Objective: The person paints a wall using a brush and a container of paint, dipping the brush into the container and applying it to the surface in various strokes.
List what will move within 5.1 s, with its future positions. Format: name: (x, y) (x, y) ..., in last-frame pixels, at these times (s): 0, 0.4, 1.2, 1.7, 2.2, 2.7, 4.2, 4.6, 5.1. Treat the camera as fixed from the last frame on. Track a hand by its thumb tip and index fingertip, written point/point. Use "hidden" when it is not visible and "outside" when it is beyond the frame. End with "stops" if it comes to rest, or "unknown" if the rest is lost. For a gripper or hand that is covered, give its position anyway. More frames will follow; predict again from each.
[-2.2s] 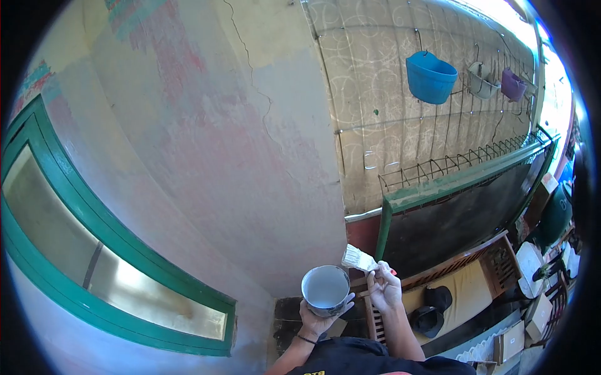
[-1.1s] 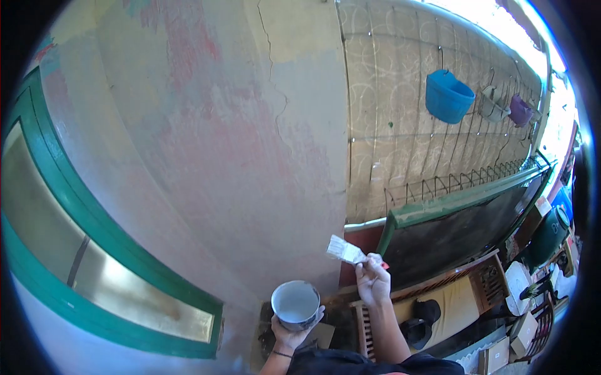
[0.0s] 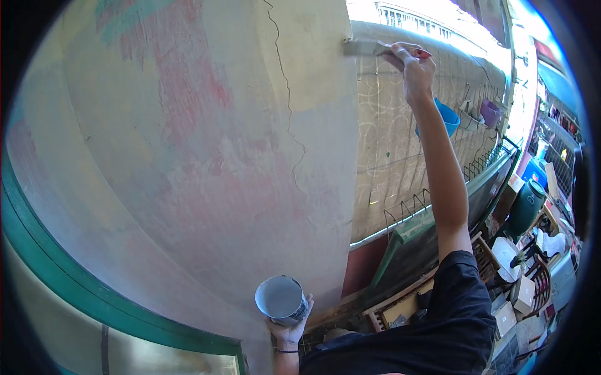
paintbrush with red-tipped handle: (381, 50) (381, 62) (385, 61) (391, 47) (389, 54) (389, 40) (360, 13) (337, 15) (347, 37)
right hand: (399, 48)/(399, 46) (399, 56)/(400, 53) (404, 59)/(403, 57) (401, 54)/(402, 53) (402, 55)/(402, 54) (397, 42)/(402, 40) outside outside (362, 29)/(361, 28)

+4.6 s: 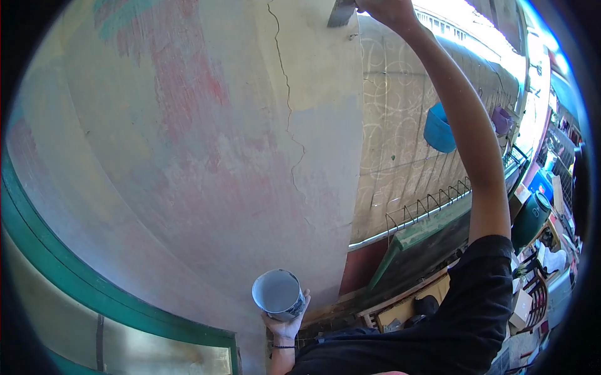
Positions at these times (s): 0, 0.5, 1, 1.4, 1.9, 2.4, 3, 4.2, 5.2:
paint-stained round container: (279, 295) (280, 294) (290, 280) (296, 292) (296, 294) (299, 295) (297, 293) (294, 231) (288, 255)
paintbrush with red-tipped handle: (345, 8) (354, 32) (327, 225) (312, 276) (306, 281) (308, 285) (317, 277) (347, 32) outside
left hand: (258, 305)/(282, 284) (259, 302)/(282, 282) (264, 292)/(280, 276) (263, 303)/(279, 285) (268, 303)/(276, 283) (270, 303)/(280, 284) (268, 303)/(286, 288) (261, 247)/(287, 226) (258, 272)/(277, 249)
right hand: outside (369, 24)/(369, 23) (346, 221)/(346, 214) (314, 275)/(316, 267) (304, 282)/(309, 274) (308, 286)/(311, 278) (324, 274)/(328, 267) (380, 44)/(381, 39) outside

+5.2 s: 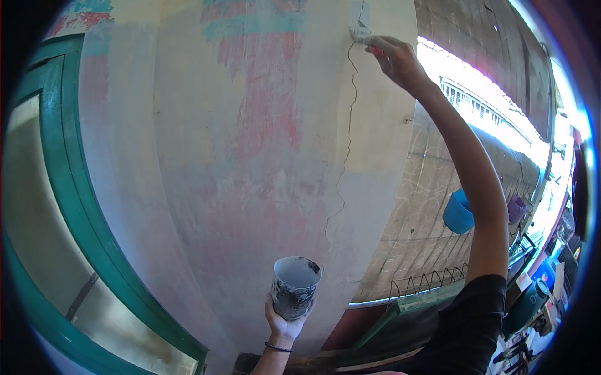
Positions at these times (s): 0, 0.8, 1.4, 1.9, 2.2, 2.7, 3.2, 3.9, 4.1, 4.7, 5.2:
paintbrush with red-tipped handle: (367, 40) (360, 9) (371, 32) (383, 8) (387, 17) (382, 18) (379, 18) (381, 26) stops
right hand: (371, 49)/(368, 42) outside (378, 23)/(381, 22) outside/(397, 5) (401, 7)/(401, 11) (391, 5)/(393, 9) (390, 9)/(392, 14) (388, 16)/(391, 19) (389, 15)/(394, 18) (390, 16)/(395, 18) (385, 13)/(391, 15)

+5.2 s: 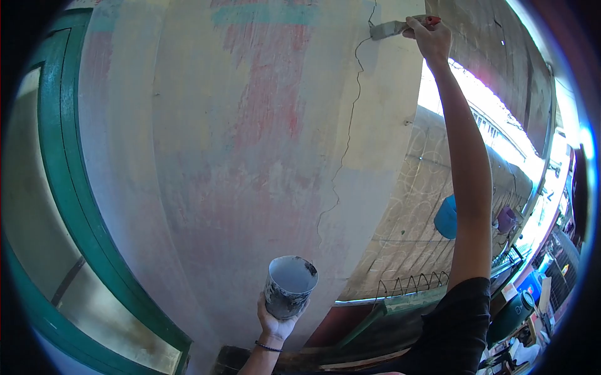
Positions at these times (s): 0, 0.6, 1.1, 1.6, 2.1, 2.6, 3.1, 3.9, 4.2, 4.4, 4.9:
paintbrush with red-tipped handle: (401, 27) (396, 10) (372, 64) (364, 66) (357, 68) (378, 17) (334, 179) (350, 112) (335, 198) (348, 149) (363, 97)
right hand: (406, 19)/(410, 22) (403, 5)/(405, 6) (372, 59)/(373, 55) outside (364, 75)/(359, 68) (385, 18)/(382, 14) (342, 186)/(334, 182) (357, 130)/(352, 125) (342, 203)/(339, 199) (353, 146)/(353, 143) (370, 109)/(367, 103)

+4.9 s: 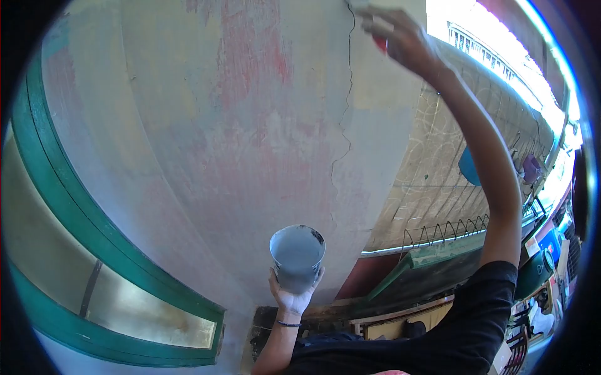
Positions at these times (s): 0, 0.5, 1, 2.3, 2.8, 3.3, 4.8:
paint-stained round container: (298, 258) (298, 258) (300, 257) (296, 257) (296, 262) (314, 277) (318, 275)
paintbrush with red-tipped handle: (364, 19) (358, 161) hidden (351, 29) (342, 202) (337, 263) (334, 267)
left hand: (268, 268)/(294, 251) (270, 267)/(296, 251) (270, 266)/(298, 252) (269, 268)/(293, 251) (273, 271)/(295, 255) (286, 279)/(304, 268) (293, 275)/(303, 261)
right hand: (377, 33)/(372, 26) (367, 162)/(360, 157) outside (353, 37)/(345, 32) (347, 207)/(347, 200) (335, 265)/(339, 256) (332, 268)/(338, 261)

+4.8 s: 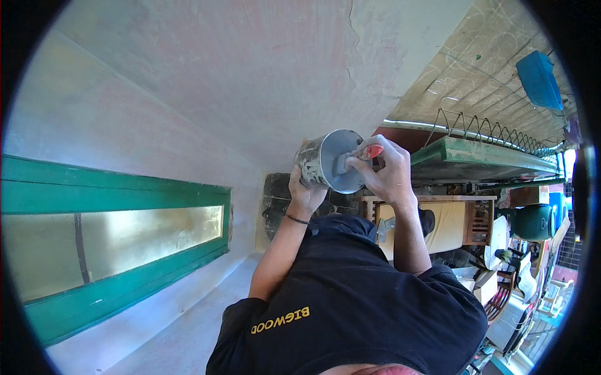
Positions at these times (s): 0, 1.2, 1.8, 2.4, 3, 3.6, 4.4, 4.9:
paint-stained round container: (332, 162) (393, 114) (390, 91) (388, 89) stops
paintbrush with red-tipped handle: (357, 157) (443, 113) hidden hidden hidden hidden hidden hidden
left hand: (295, 163)/(309, 139) (353, 110)/(385, 104) (339, 95)/(376, 75) (335, 93)/(372, 72) unknown
right hand: (353, 158)/(363, 149) (467, 130)/(461, 129) unknown

